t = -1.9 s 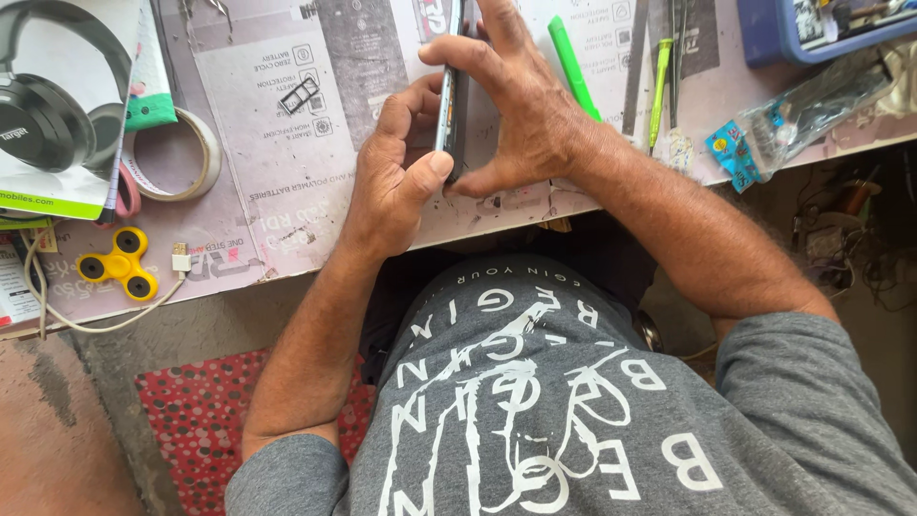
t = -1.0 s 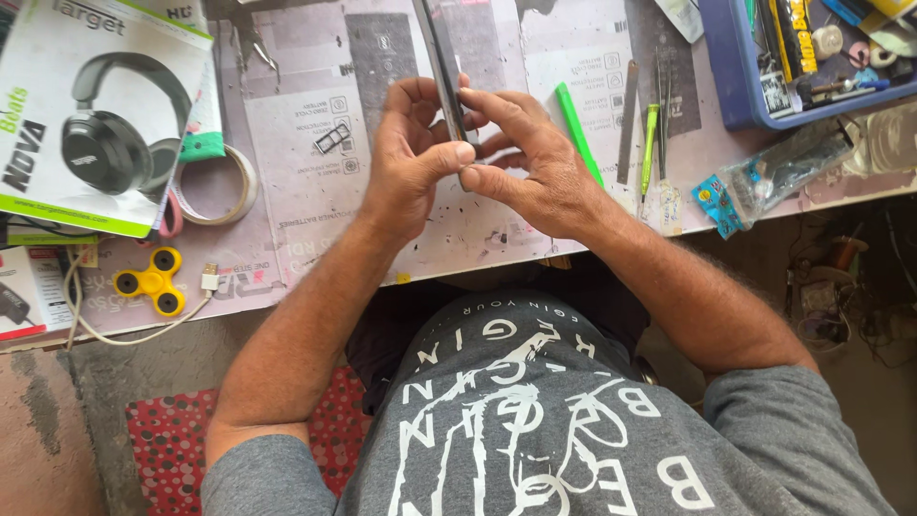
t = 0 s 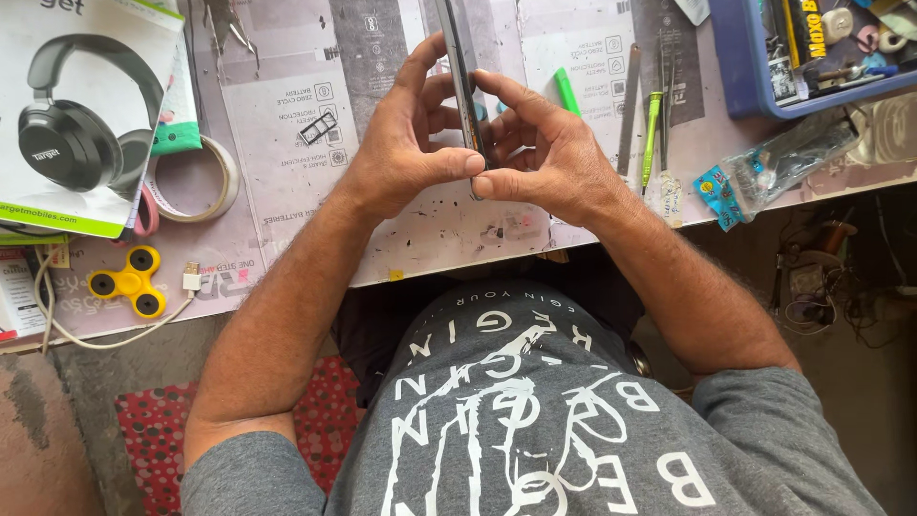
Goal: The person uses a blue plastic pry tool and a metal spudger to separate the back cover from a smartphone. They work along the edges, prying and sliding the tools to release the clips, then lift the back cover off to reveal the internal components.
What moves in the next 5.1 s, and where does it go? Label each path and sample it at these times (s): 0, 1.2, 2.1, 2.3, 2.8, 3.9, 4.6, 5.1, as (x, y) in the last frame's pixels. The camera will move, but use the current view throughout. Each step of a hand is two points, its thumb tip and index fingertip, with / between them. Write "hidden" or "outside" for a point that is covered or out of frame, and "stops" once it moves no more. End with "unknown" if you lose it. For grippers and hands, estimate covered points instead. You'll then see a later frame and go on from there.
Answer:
smartphone: (463, 89) (464, 130) (463, 120) (448, 111) (459, 105) (472, 120) (476, 114) (480, 113)
blue plastic pry pick: (481, 112) (481, 112) (481, 112) (481, 112) (481, 112) (470, 71) (480, 71) (480, 74)
left hand: (479, 169)/(446, 34) (464, 125)/(431, 12) (484, 160)/(423, 13) (478, 149)/(425, 25) (482, 148)/(422, 18) (495, 163)/(426, 11) (500, 150)/(414, 10) (509, 145)/(418, 13)
right hand: (477, 189)/(481, 79) (493, 219)/(477, 109) (494, 207)/(479, 105) (495, 195)/(486, 112) (629, 119)/(627, 114) (484, 92)/(487, 64) (489, 78)/(493, 57) (486, 79)/(490, 59)

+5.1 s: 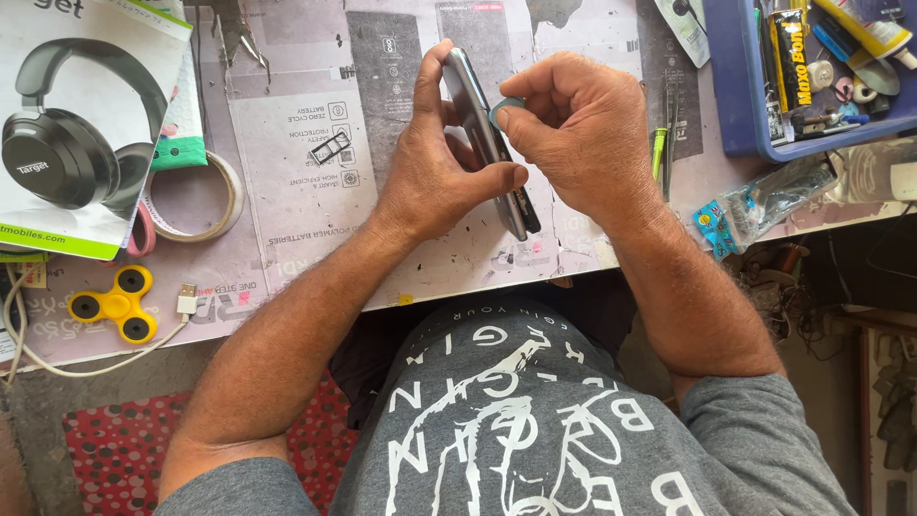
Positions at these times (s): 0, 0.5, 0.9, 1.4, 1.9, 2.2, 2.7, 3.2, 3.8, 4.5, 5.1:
smartphone: (491, 142) (493, 140) (492, 139) (489, 139) (486, 150) (475, 149) (448, 116) (486, 147) (485, 134) (466, 132) (459, 137)
blue plastic pry pick: (506, 110) (504, 100) (504, 97) (503, 112) (489, 130) (538, 143) (598, 150) stops
left hand: (519, 174)/(433, 42) (525, 172)/(430, 43) (527, 169)/(431, 44) (516, 167)/(426, 43) (513, 173)/(431, 50) (508, 177)/(424, 43) (490, 163)/(396, 24) (468, 127)/(442, 83) (467, 123)/(458, 93) (448, 110)/(430, 94) (437, 112)/(424, 111)
right hand: (503, 112)/(508, 93) (499, 98)/(505, 82) (499, 97)/(505, 81) (501, 111)/(503, 98) (495, 127)/(492, 105) (537, 140)/(540, 122) (460, 218)/(448, 73) (492, 172)/(454, 85) (498, 167)/(448, 87) (488, 155)/(443, 91) (482, 183)/(445, 93)

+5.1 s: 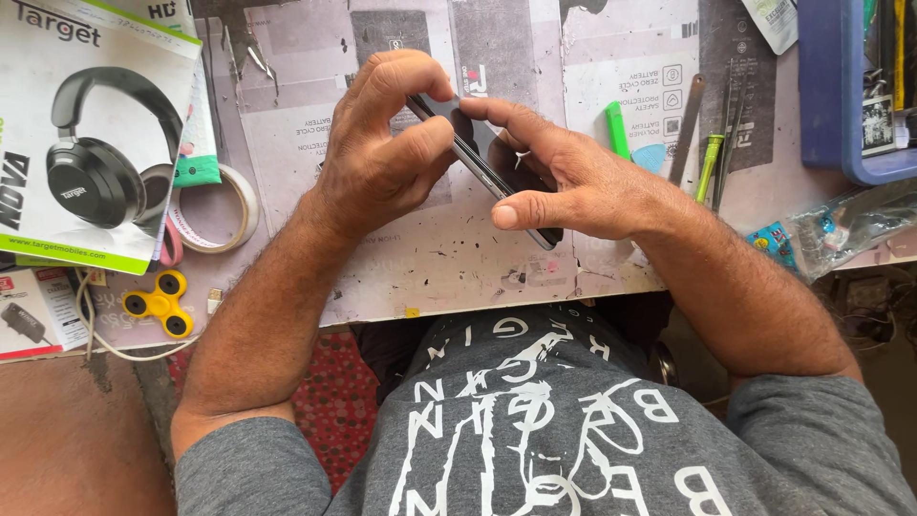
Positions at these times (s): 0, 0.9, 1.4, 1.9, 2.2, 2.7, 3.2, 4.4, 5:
left hand: (459, 133)/(439, 141) (468, 146)/(444, 144) (483, 164)/(440, 136) (476, 150)/(440, 140) (477, 149)/(440, 143) (478, 153)/(443, 139) (482, 154)/(447, 145) (485, 179)/(430, 45) (485, 191)/(419, 34)
right hand: (499, 224)/(472, 106) (504, 201)/(473, 126) (516, 202)/(472, 128) (510, 209)/(477, 129) (508, 204)/(478, 128) (509, 206)/(478, 131) (511, 208)/(480, 130) (494, 230)/(478, 96) (498, 220)/(475, 88)

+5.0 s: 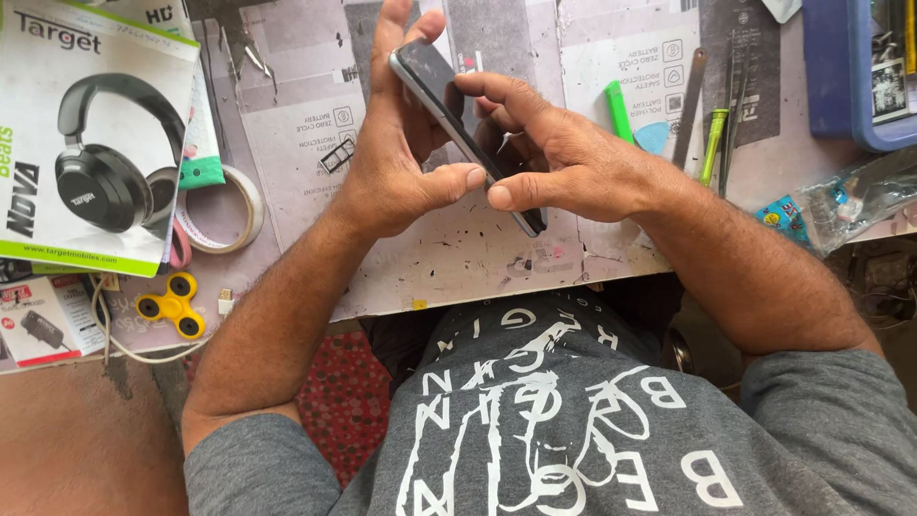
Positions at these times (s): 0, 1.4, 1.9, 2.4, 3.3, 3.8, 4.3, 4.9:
smartphone: (467, 138) (475, 147) (498, 160) (494, 154) (491, 156) (490, 158) (478, 135) (461, 115)
left hand: (482, 178)/(410, 22) (460, 118)/(435, 121) (470, 135)/(450, 117) (465, 116)/(437, 113) (474, 133)/(440, 130) (468, 135)/(441, 126) (467, 141)/(381, 6) (487, 149)/(407, 7)
right hand: (495, 205)/(469, 75) (502, 188)/(474, 86) (523, 184)/(460, 115) (514, 180)/(477, 100) (513, 179)/(480, 109) (511, 180)/(481, 115) (514, 179)/(484, 88) (498, 172)/(478, 64)

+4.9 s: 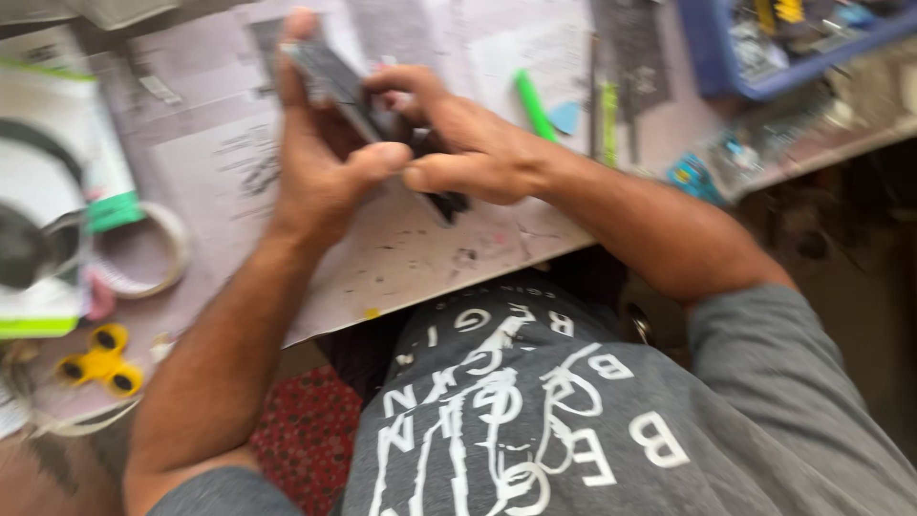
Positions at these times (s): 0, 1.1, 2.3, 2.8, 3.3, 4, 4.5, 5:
smartphone: (372, 129) (368, 124) (396, 114) (395, 112) (393, 112) (400, 107) (394, 108) (403, 108)
flat metal spudger blade: (592, 95) (595, 101) (488, 79) (461, 81) (441, 112) (435, 108) (466, 95) (464, 45)
left hand: (402, 160)/(300, 27) (391, 145)/(300, 30) (418, 138)/(318, 2) (417, 128)/(314, 5) (428, 115)/(313, 17) (429, 114)/(317, 6) (427, 109)/(315, 10) (436, 114)/(322, 13)
right hand: (419, 181)/(384, 77) (596, 104)/(603, 71) (440, 76)/(423, 79) (431, 72)/(401, 71) (377, 88)/(376, 74) (373, 78)/(372, 75) (397, 82)/(400, 78) (398, 72)/(400, 63)

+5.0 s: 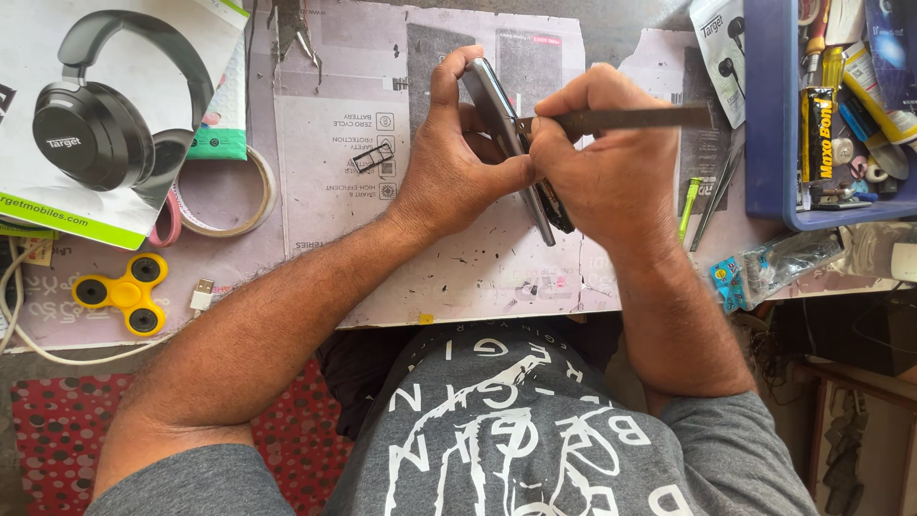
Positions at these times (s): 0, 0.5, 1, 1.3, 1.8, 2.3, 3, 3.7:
smartphone: (514, 149) (516, 148) (494, 132) (488, 131) (484, 134) (500, 145) (511, 155) (499, 138)
blue plastic pry pick: (638, 187) (638, 187) (638, 187) (638, 187) (638, 187) (667, 185) hidden hidden
flat metal spudger blade: (616, 120) (602, 85) (542, 129) stops
left hand: (542, 163)/(475, 47) (537, 164)/(475, 46) (517, 153)/(463, 51) (509, 157)/(458, 56) (501, 158)/(449, 54) (515, 176)/(472, 51) (525, 171)/(480, 41) (517, 160)/(469, 28)
right hand: (542, 120)/(548, 114) (543, 116)/(544, 103) (614, 135)/(624, 123) (672, 178)/(679, 166) (649, 168)/(653, 151) (645, 185)/(658, 176) (511, 174)/(503, 128) (536, 219)/(526, 116)

